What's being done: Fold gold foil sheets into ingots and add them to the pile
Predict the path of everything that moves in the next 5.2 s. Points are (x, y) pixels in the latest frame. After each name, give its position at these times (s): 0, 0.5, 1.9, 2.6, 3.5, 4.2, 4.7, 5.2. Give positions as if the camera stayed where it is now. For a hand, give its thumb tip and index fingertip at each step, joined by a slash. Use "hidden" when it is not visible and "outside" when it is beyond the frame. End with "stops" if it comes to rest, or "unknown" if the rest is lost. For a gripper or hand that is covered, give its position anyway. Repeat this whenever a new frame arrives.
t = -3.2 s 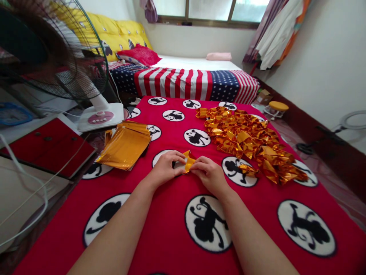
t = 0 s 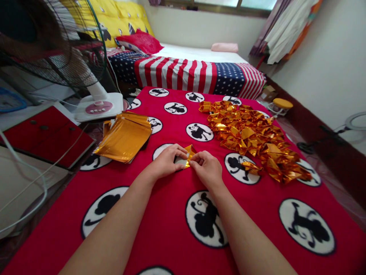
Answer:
left hand: (185, 167)/(189, 161) (190, 164)/(188, 160) (189, 165)/(188, 160) (189, 165)/(188, 163) (189, 163)/(193, 155) (181, 155)/(191, 155) (178, 161)/(191, 159) (186, 165)/(191, 164)
right hand: (192, 161)/(192, 161) (192, 161)/(192, 162) (192, 161)/(192, 162) (195, 161)/(198, 157) (197, 157)/(190, 150) (202, 164)/(198, 163) (199, 171)/(193, 167) (201, 172)/(192, 166)

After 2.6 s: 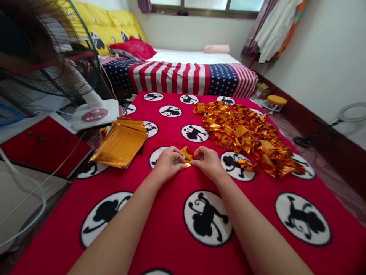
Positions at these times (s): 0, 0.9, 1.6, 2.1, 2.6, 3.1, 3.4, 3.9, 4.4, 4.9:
left hand: (186, 166)/(184, 164) (186, 164)/(189, 157) (177, 156)/(187, 156) (174, 163)/(187, 160) (182, 167)/(187, 165) (186, 171)/(188, 171) (186, 171)/(189, 171) (189, 170)/(189, 170) (187, 165)/(185, 166) (187, 167)/(184, 164)
right hand: (191, 162)/(194, 157) (193, 158)/(186, 151) (197, 164)/(194, 164) (195, 172)/(189, 168) (197, 172)/(188, 167) (197, 168)/(188, 167) stops

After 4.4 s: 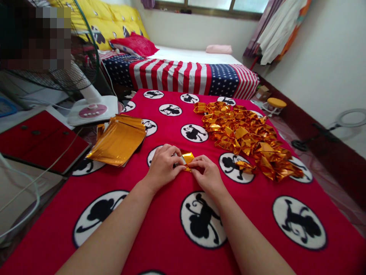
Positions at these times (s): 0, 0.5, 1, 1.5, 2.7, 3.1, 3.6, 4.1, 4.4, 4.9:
left hand: (185, 165)/(184, 166) (185, 167)/(183, 164) (186, 165)/(185, 166) (187, 166)/(185, 167) (180, 164)/(185, 167) (179, 165)/(185, 167) (172, 152)/(178, 152) (179, 172)/(185, 165) (182, 167)/(183, 165) (181, 175)/(187, 171)
right hand: (192, 168)/(186, 166) (193, 169)/(187, 167) (193, 169)/(187, 167) (193, 169)/(187, 167) (191, 168)/(187, 167) (192, 169)/(188, 167) (200, 167)/(191, 166) (199, 166)/(191, 166) (195, 165)/(192, 165) (198, 168)/(190, 169)

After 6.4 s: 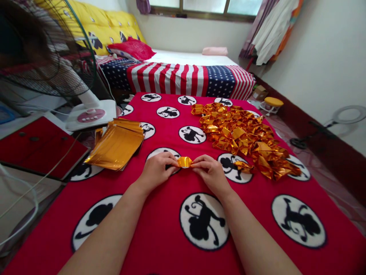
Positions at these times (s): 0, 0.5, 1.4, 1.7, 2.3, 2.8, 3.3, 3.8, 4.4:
left hand: (178, 167)/(180, 168) (179, 163)/(180, 165) (178, 161)/(176, 165) (178, 162)/(174, 165) (177, 163)/(173, 163) (177, 160)/(178, 158) (178, 158)/(178, 157) (177, 156)/(178, 157) (183, 158)/(180, 158)
right hand: (193, 168)/(189, 167) (194, 163)/(192, 166) (193, 162)/(193, 165) (194, 162)/(193, 165) (192, 162)/(192, 162) (190, 160)/(191, 160) (188, 157)/(187, 157) (185, 158)/(184, 159) (184, 158)/(183, 159)

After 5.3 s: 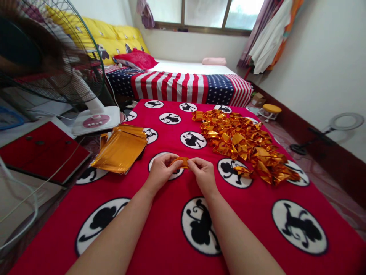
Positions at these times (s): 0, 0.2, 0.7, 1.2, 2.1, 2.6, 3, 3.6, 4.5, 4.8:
folded gold foil sheet: (182, 162) (183, 162) (183, 160) (190, 160) (189, 156) (185, 157) (184, 158) (182, 159) (182, 162) (183, 162)
left hand: (184, 162)/(182, 162) (180, 158)/(180, 164) (180, 155)/(178, 158) (183, 159)/(181, 152) (170, 152)/(169, 146) (179, 158)/(181, 156) (179, 159)/(179, 156) (174, 160)/(176, 155) (173, 162)/(172, 166) (173, 161)/(174, 165)
right hand: (187, 161)/(186, 168) (190, 159)/(188, 166) (192, 159)/(189, 164) (183, 162)/(191, 150) (195, 157)/(198, 155) (191, 158)/(192, 157) (189, 159)/(190, 157) (185, 164)/(184, 158) (193, 162)/(188, 161) (193, 162)/(189, 163)

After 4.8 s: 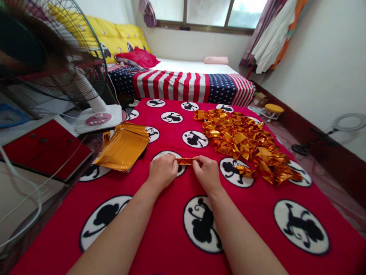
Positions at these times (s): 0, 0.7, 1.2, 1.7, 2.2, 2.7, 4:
right hand: (195, 161)/(190, 162) (196, 161)/(195, 167) (197, 162)/(196, 166) (196, 162)/(195, 167) (195, 164)/(195, 169) stops

